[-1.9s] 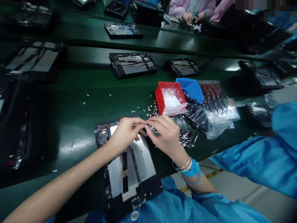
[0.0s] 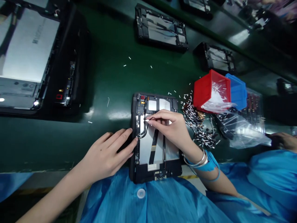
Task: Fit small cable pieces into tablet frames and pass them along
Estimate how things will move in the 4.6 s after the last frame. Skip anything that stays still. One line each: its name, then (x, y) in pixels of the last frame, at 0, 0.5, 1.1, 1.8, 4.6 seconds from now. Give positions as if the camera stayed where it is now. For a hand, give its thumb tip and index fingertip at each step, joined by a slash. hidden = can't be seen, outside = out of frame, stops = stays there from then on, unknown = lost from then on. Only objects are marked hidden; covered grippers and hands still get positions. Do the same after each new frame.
small black cable piece: (144, 131) (145, 130) (145, 125) (146, 125) hidden
left hand: (129, 150)/(136, 140) (134, 157)/(141, 139) (140, 159)/(142, 143) (143, 159)/(146, 140) (178, 50)/(169, 35)
right hand: (148, 121)/(146, 121) (146, 121)/(146, 122) (146, 119)/(143, 119) (146, 117)/(144, 121) (196, 150)/(188, 144)

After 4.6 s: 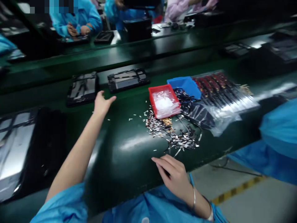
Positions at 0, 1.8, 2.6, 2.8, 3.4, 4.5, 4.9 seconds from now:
small black cable piece: hidden (183, 131) (181, 132) (145, 137) (137, 135) (138, 129) (133, 127)
left hand: (116, 95)/(107, 91) (103, 170)/(103, 165) (139, 138)/(144, 137) (140, 138)/(145, 146) (138, 138)/(144, 136) (133, 132)/(139, 134) (131, 130)/(136, 134)
right hand: (159, 161)/(150, 159) (187, 128)/(187, 129) (186, 132)/(184, 134) (150, 136)/(150, 140) (141, 134)/(137, 135) (145, 121)/(141, 122) (164, 104)/(159, 105)

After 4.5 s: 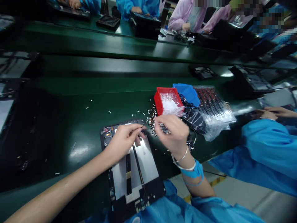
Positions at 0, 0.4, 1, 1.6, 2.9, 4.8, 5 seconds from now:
black tablet frame with silver panel: (133, 168) (133, 168) (133, 168) (133, 168) (133, 168) hidden (77, 68)
small black cable piece: (147, 126) (144, 123) (142, 136) (111, 162) (115, 158) hidden hidden
small black cable piece: hidden hidden hidden hidden hidden (180, 135) (173, 136)
left hand: (142, 129)/(147, 132) (141, 126)/(145, 131) (143, 134)/(145, 147) (96, 189)/(102, 175) (113, 188)/(116, 165) unknown
right hand: (160, 118)/(155, 119) (174, 104)/(168, 105) (146, 131)/(143, 134) (110, 155)/(112, 155) (117, 151)/(117, 154) (182, 135)/(181, 137) (175, 135)/(175, 139)

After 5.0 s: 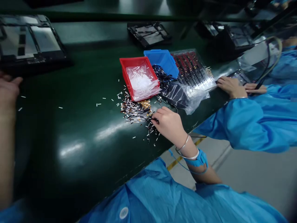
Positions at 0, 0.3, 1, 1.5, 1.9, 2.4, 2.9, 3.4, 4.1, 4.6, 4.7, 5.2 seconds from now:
black tablet frame with silver panel: (149, 34) (149, 34) (149, 34) (149, 34) (149, 34) (149, 34) (149, 34) (118, 30) (10, 87) (99, 145) stops
small black cable piece: (151, 119) (153, 117) (114, 128) (110, 126) (110, 124) (106, 118) (127, 97) (129, 104) (136, 96) (76, 157) (63, 168) (66, 156)
right hand: (153, 117)/(154, 121) (154, 115)/(154, 120) (116, 128)/(113, 128) (114, 124)/(109, 127) (112, 121)/(110, 125) (115, 111)/(108, 111) (134, 97)/(126, 94) (138, 99)/(127, 100) (139, 96)/(135, 93) (69, 153)/(77, 142) (55, 164)/(61, 153) (64, 147)/(60, 146)

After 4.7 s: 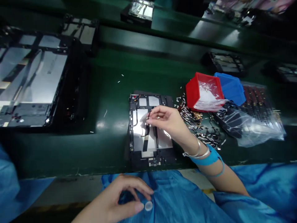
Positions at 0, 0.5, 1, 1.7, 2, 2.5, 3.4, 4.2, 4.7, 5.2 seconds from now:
black tablet frame with silver panel: (151, 130) (151, 130) (151, 130) (151, 130) (151, 130) (151, 130) (151, 130) (140, 126) (129, 87) (112, 26)
small black cable piece: (147, 128) (136, 123) (136, 122) (137, 121) (138, 118) (137, 115) hidden hidden hidden hidden
small black cable piece: hidden hidden hidden hidden hidden hidden hidden hidden (198, 129) (194, 125)
left hand: (145, 202)/(153, 195) (126, 143)/(128, 129) (127, 142)/(130, 130) (132, 143)/(135, 128) (133, 144)/(138, 131) (136, 139)/(139, 125) (139, 136)/(140, 121) (124, 158)/(126, 134) unknown
right hand: (145, 123)/(148, 118) (138, 116)/(136, 114) (138, 115)/(138, 115) (139, 113)/(138, 114) (139, 113)/(138, 114) (142, 104)/(140, 104) (178, 100)/(177, 100) (165, 135)/(164, 121) (201, 129)/(196, 131) (198, 126)/(195, 131)

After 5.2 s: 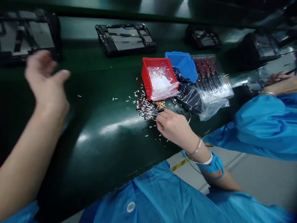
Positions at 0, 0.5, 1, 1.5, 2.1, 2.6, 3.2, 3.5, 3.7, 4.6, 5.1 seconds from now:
black tablet frame with silver panel: (126, 38) (126, 38) (126, 38) (126, 38) (126, 38) (126, 38) (82, 36) (88, 39) (85, 64) (111, 128) (111, 128)
small black cable piece: (156, 118) (156, 126) (147, 129) (148, 125) (139, 122) (136, 116) (146, 106) (145, 103) (146, 107) (87, 133) (87, 132)
right hand: (160, 119)/(159, 124) (158, 128)/(160, 132) (149, 130)/(149, 134) (153, 124)/(149, 128) (140, 124)/(138, 126) (149, 102)/(141, 101) (147, 104)/(144, 106) (150, 104)/(145, 108) (148, 105)/(147, 109) (82, 128)/(79, 120) (83, 124)/(87, 123)

